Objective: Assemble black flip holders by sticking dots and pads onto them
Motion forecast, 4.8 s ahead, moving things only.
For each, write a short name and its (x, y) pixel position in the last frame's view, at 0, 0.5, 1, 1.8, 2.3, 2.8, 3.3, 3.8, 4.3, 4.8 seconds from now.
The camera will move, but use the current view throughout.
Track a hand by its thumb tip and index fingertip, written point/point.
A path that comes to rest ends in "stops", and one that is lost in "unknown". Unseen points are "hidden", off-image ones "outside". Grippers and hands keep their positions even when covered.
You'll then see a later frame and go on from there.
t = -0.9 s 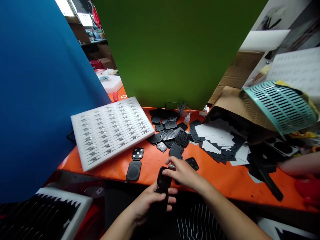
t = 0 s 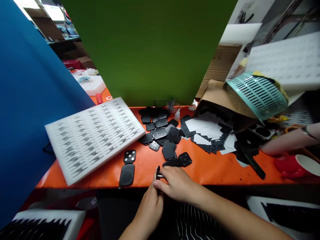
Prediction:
black flip holder: (158, 176) (161, 173) (162, 174) (164, 178) (160, 177) (158, 181) (161, 183) (164, 187) (155, 180) (157, 178)
left hand: (161, 188)/(164, 177) (165, 184)/(165, 173) (164, 184)/(160, 165) (168, 188)/(167, 171) (163, 177)/(163, 167) (160, 171)/(164, 170) (161, 184)/(164, 172) (159, 193)/(167, 177) (157, 176)/(159, 172) (159, 180)/(161, 172)
right hand: (156, 183)/(161, 179) (160, 177)/(163, 180) (165, 181)/(166, 184) (164, 186)/(167, 190) (167, 171)/(165, 166) (168, 170)/(167, 170) (166, 176)/(166, 183) (166, 175)/(168, 183) (162, 175)/(161, 182) (162, 178)/(162, 182)

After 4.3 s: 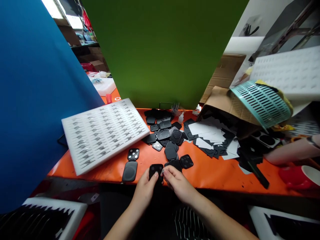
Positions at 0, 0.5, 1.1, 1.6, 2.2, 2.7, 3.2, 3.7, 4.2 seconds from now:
black flip holder: (157, 177) (159, 175) (157, 177) (165, 184) (160, 177) (159, 177) (159, 181) (160, 186) (152, 170)
left hand: (159, 173)/(161, 170) (160, 177)/(162, 170) (159, 177)/(161, 171) (162, 191)/(169, 177) (162, 180)/(165, 170) (161, 177)/(165, 173) (158, 185)/(163, 175) (158, 190)/(164, 181) (152, 167)/(151, 156)
right hand: (164, 172)/(162, 179) (163, 175)/(163, 180) (166, 170)/(163, 178) (168, 174)/(171, 183) (163, 174)/(163, 179) (165, 169)/(163, 179) (163, 175)/(165, 185) (166, 175)/(166, 186) (172, 172)/(171, 179)

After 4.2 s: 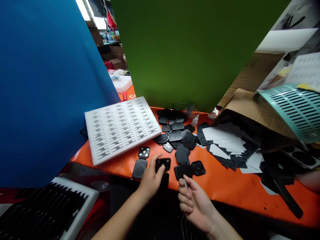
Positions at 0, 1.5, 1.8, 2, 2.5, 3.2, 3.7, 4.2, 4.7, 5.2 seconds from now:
black flip holder: (162, 171) (154, 164) stops
black flip holder: hidden hidden hidden hidden hidden (182, 169) (184, 174) (173, 178) (178, 181) (180, 178)
black flip holder: (190, 171) (190, 172) (190, 173) (191, 172) (191, 172) (196, 169) (199, 170) (206, 168) stops
right hand: (184, 177)/(183, 184) (193, 175)/(195, 170) (193, 175)/(193, 172) (193, 176)/(192, 173) (193, 176)/(192, 174) (186, 173)/(185, 171) (198, 166)/(195, 165) (190, 175)/(185, 175) (186, 174)/(182, 176) (182, 180)/(182, 181)

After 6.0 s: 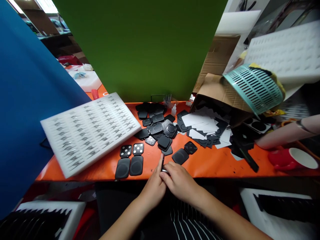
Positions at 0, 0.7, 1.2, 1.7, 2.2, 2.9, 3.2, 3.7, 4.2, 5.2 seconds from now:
black flip holder: (162, 167) (159, 170) (160, 169) (161, 170) (160, 172) (161, 169) (163, 169) (159, 170) (164, 177) (160, 169)
left hand: (167, 176)/(165, 160) (165, 174)/(165, 164) (166, 180)/(162, 161) (166, 181)/(160, 159) (166, 173)/(167, 169) (165, 180)/(163, 161) (172, 179)/(171, 170) (162, 169)/(163, 164) (163, 183)/(169, 169) (158, 179)/(162, 167)
right hand: (163, 173)/(165, 176) (163, 170)/(161, 174) (162, 177)/(164, 181) (161, 178)/(164, 180) (168, 159)/(166, 170) (162, 176)/(164, 179) (161, 175)/(165, 180) (166, 164)/(164, 170) (169, 166)/(170, 175) (160, 170)/(160, 176)

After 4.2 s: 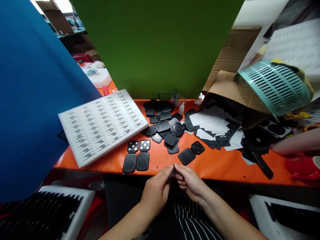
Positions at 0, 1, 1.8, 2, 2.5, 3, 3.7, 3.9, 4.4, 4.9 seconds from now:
black flip holder: (171, 175) (167, 166) (155, 164) (161, 168) (165, 176) (167, 177) (159, 161) (159, 161) (158, 159) (155, 157)
left hand: (169, 181)/(176, 167) (165, 176)/(169, 165) (158, 162)/(159, 162) (163, 169)/(164, 163) (162, 183)/(169, 174) (165, 186)/(171, 177) (159, 153)/(154, 142) (157, 150)/(154, 139) (165, 178)/(165, 159) (162, 177)/(162, 157)
right hand: (176, 164)/(176, 174) (167, 167)/(167, 174) (166, 165)/(165, 173) (167, 165)/(170, 177) (171, 173)/(170, 177) (173, 169)/(171, 176) (181, 161)/(176, 167) (182, 160)/(176, 163) (165, 148)/(163, 147) (155, 137)/(158, 136)

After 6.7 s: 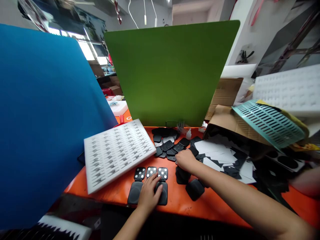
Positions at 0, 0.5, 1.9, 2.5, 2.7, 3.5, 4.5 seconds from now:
left hand: (160, 187)/(162, 177) (154, 186)/(156, 178) (179, 202)/(177, 183) (181, 199)/(182, 190) (179, 203)/(178, 187) (181, 199)/(184, 189) (170, 196)/(173, 183)

